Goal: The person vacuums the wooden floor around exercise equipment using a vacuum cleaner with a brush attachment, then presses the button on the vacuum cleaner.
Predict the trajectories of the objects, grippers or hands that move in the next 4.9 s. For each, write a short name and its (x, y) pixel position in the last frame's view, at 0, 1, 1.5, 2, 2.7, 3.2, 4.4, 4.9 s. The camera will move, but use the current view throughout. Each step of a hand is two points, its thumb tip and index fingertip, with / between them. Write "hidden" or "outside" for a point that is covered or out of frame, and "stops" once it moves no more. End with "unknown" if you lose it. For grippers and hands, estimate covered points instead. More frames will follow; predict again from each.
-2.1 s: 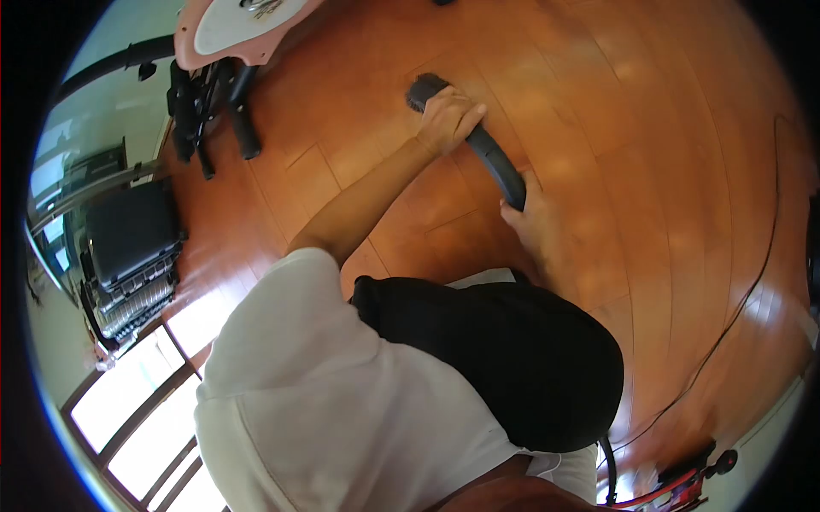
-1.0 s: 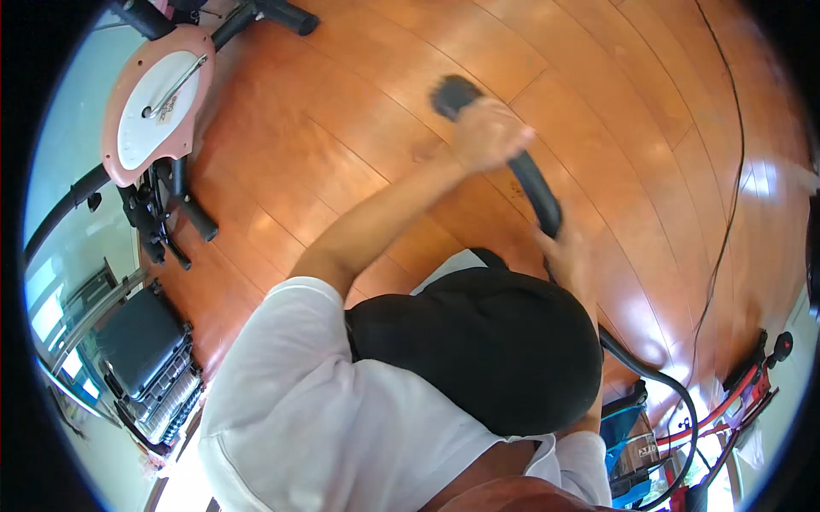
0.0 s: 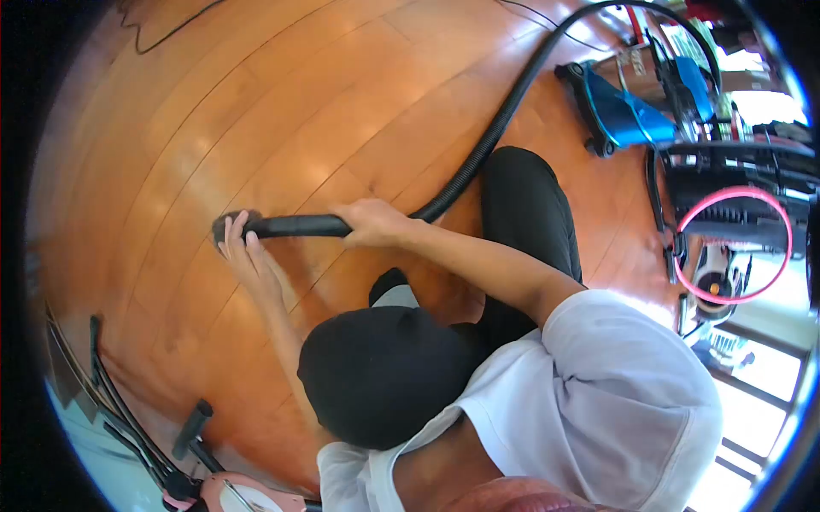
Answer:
black vacuum hose with brush attachment: (307, 227) hidden hidden hidden (801, 312) hidden (781, 345) (761, 356)
left hand: (244, 235)/(244, 217) (536, 185)/(535, 159) (788, 280)/(775, 262) unknown

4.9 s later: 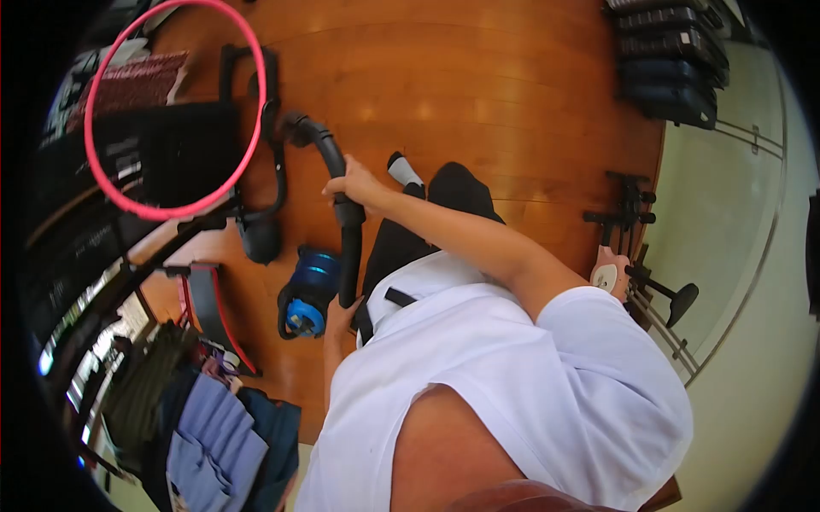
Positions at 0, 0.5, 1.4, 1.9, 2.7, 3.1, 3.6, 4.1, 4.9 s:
black vacuum hose with brush attachment: (338, 173) (318, 92) (357, 47) (326, 115) (301, 279) (319, 317) (320, 302) (328, 316) (331, 359)
blue and black canister vacuum cleaner: (310, 293) (310, 293) (310, 293) (310, 293) (310, 293) (310, 293) (310, 293) (311, 300) (350, 371)
left hand: (359, 297)/(353, 294) (372, 234)/(360, 240) (389, 184)/(373, 194) (367, 228)/(357, 240) (385, 315)/(374, 324) (380, 367)/(369, 368) (300, 348)/(307, 347) (293, 327)/(298, 322) (341, 384)/(344, 384)
right hand: (323, 192)/(333, 168) (317, 90)/(325, 78) (347, 34)/(362, 30) (315, 119)/(320, 114) (300, 281)/(302, 277) (313, 299)/(315, 290) (317, 306)/(319, 300) (326, 317)/(330, 315) (337, 360)/(339, 357)

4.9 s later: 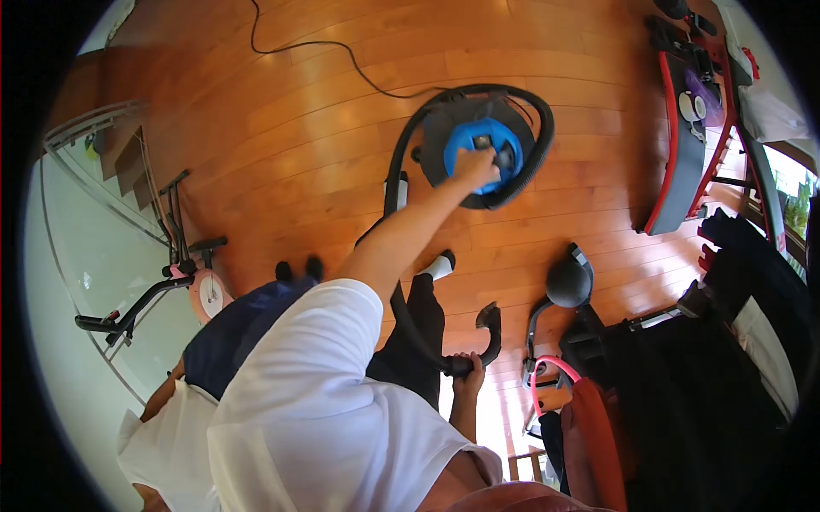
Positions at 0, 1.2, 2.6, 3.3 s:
black vacuum hose with brush attachment: (484, 357) (521, 188) (613, 267) (574, 246)
blue and black canister vacuum cleaner: (477, 147) (441, 97) (452, 102) (399, 66)
left hand: (497, 173)/(491, 161) (355, 88)/(334, 96) (457, 117)/(445, 115) (414, 79)/(409, 76)
right hand: (476, 353)/(472, 355) (520, 173)/(515, 179) (634, 268)/(624, 263) (602, 246)/(591, 236)

